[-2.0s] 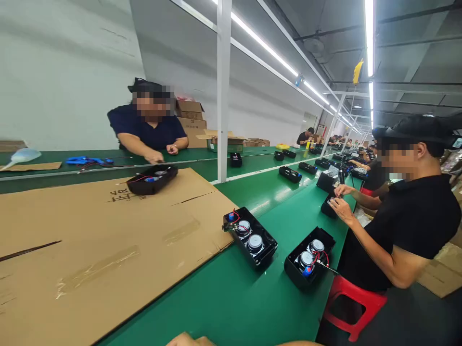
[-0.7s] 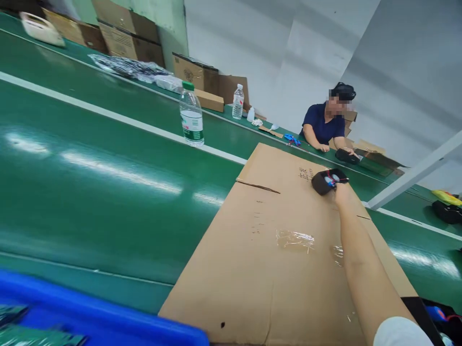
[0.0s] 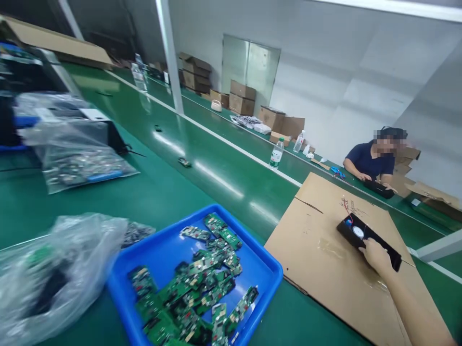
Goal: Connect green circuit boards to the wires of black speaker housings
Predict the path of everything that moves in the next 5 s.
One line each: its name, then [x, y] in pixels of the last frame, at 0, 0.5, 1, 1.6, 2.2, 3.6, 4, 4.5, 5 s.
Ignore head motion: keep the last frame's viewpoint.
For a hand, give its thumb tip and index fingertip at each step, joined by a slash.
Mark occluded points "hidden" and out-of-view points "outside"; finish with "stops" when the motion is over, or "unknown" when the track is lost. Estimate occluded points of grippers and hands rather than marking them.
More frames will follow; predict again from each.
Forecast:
black speaker housing: [369, 242] outside outside outside stops
right hand: [362, 248]/[361, 249] outside outside outside outside outside outside outside outside

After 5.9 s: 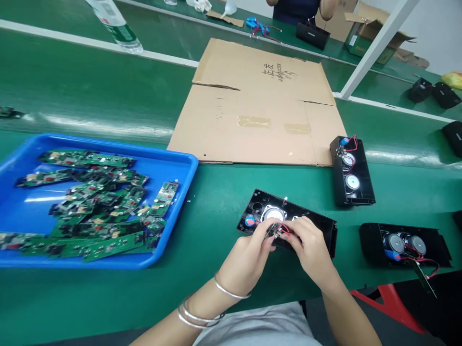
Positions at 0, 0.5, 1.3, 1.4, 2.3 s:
green circuit board: [274, 231] [261, 230] [275, 228] stops
left hand: [271, 237]/[280, 223] [264, 236]/[268, 223] [277, 231]/[274, 218] [277, 231]/[275, 218] [278, 235]/[280, 223]
right hand: [283, 230]/[278, 229] [278, 223]/[272, 214] [290, 238]/[282, 242] stops

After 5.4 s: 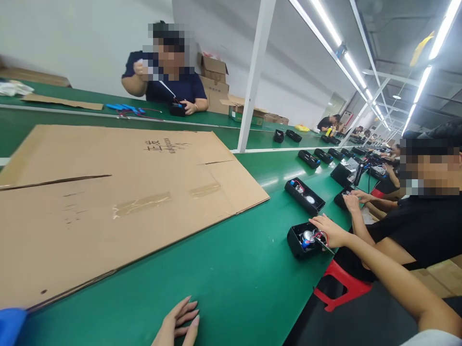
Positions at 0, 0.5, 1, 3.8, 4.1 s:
black speaker housing: [308, 239] [291, 213] stops
green circuit board: hidden hidden hidden [157, 326] [166, 315]
right hand: [322, 249]/[307, 221] [284, 222]/[297, 202] [273, 236]/[277, 220] [212, 310]/[214, 282] [202, 294]/[206, 265]

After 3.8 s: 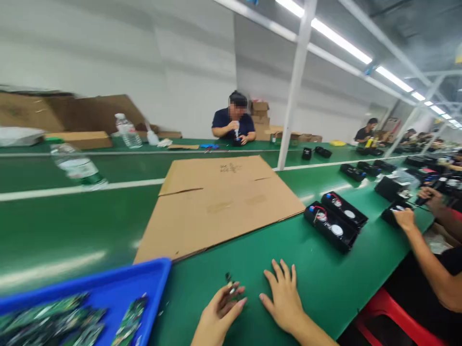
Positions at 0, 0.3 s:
right hand: [262, 295]/[263, 273] [256, 277]/[258, 256]

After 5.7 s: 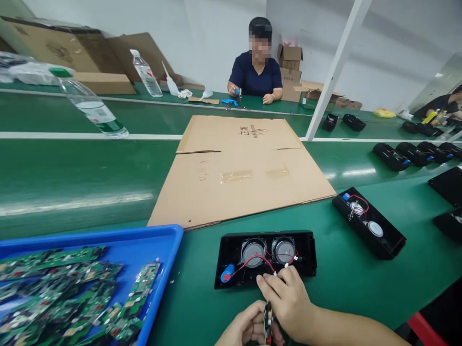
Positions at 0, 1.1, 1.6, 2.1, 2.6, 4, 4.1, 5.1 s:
green circuit board: [268, 322] [265, 314] [268, 312] [255, 305] [210, 294] [206, 284] [208, 282] [212, 289]
left hand: outside/[277, 322] [273, 337]/[270, 313] [272, 342]/[269, 313] [260, 332]/[260, 304] [210, 304]/[219, 274] [206, 297]/[203, 259] [207, 303]/[208, 261] [214, 305]/[228, 265]
right hand: [268, 290]/[257, 279] [285, 256]/[272, 241] [289, 254]/[282, 263] [277, 256]/[278, 269] [280, 258]/[257, 248] [227, 281]/[221, 288] [226, 282]/[220, 289] [228, 285]/[220, 294]

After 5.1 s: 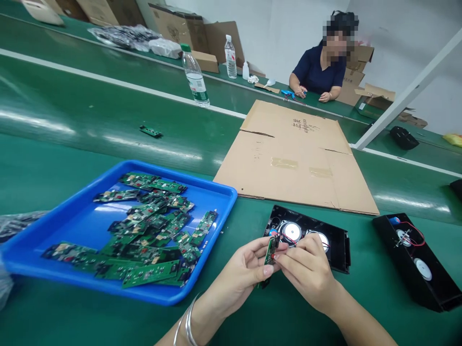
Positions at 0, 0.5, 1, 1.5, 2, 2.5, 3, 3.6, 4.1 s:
green circuit board: [271, 253] [271, 259] [288, 272] [298, 246] [293, 243] [294, 246] [298, 245] [295, 246] [302, 239]
left hand: [277, 267]/[281, 240] [278, 282]/[278, 248] [294, 265]/[290, 248] [305, 252]/[295, 239] [298, 247]/[292, 231] [298, 250]/[297, 236] [298, 250]/[296, 233] [300, 249]/[302, 239] [308, 245]/[300, 233]
right hand: [282, 256]/[274, 260] [280, 260]/[274, 259] [330, 253]/[314, 250] [307, 244]/[304, 243] [308, 240]/[307, 249] [312, 248]/[308, 259] [307, 242]/[306, 251] [302, 246]/[299, 240] [321, 243]/[317, 245]

